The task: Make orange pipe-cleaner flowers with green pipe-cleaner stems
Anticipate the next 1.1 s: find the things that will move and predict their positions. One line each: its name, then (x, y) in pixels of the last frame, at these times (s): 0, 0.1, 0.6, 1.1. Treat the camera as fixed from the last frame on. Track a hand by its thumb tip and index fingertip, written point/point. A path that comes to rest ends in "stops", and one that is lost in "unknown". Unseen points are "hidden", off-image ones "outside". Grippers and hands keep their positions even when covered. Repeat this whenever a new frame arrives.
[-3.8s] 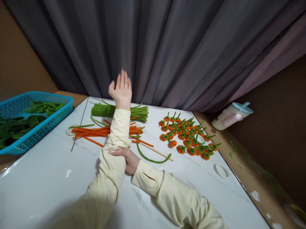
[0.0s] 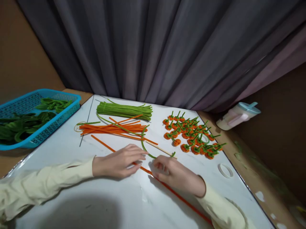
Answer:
orange pipe cleaner: (146, 170) (147, 170) (150, 167) (153, 171)
left hand: (140, 165)/(147, 161) (142, 175)/(146, 167) (150, 167)/(146, 169) (153, 174)/(148, 175)
right hand: (156, 173)/(153, 169) (156, 178)/(152, 173) (156, 170)/(151, 172) (164, 171)/(162, 176)

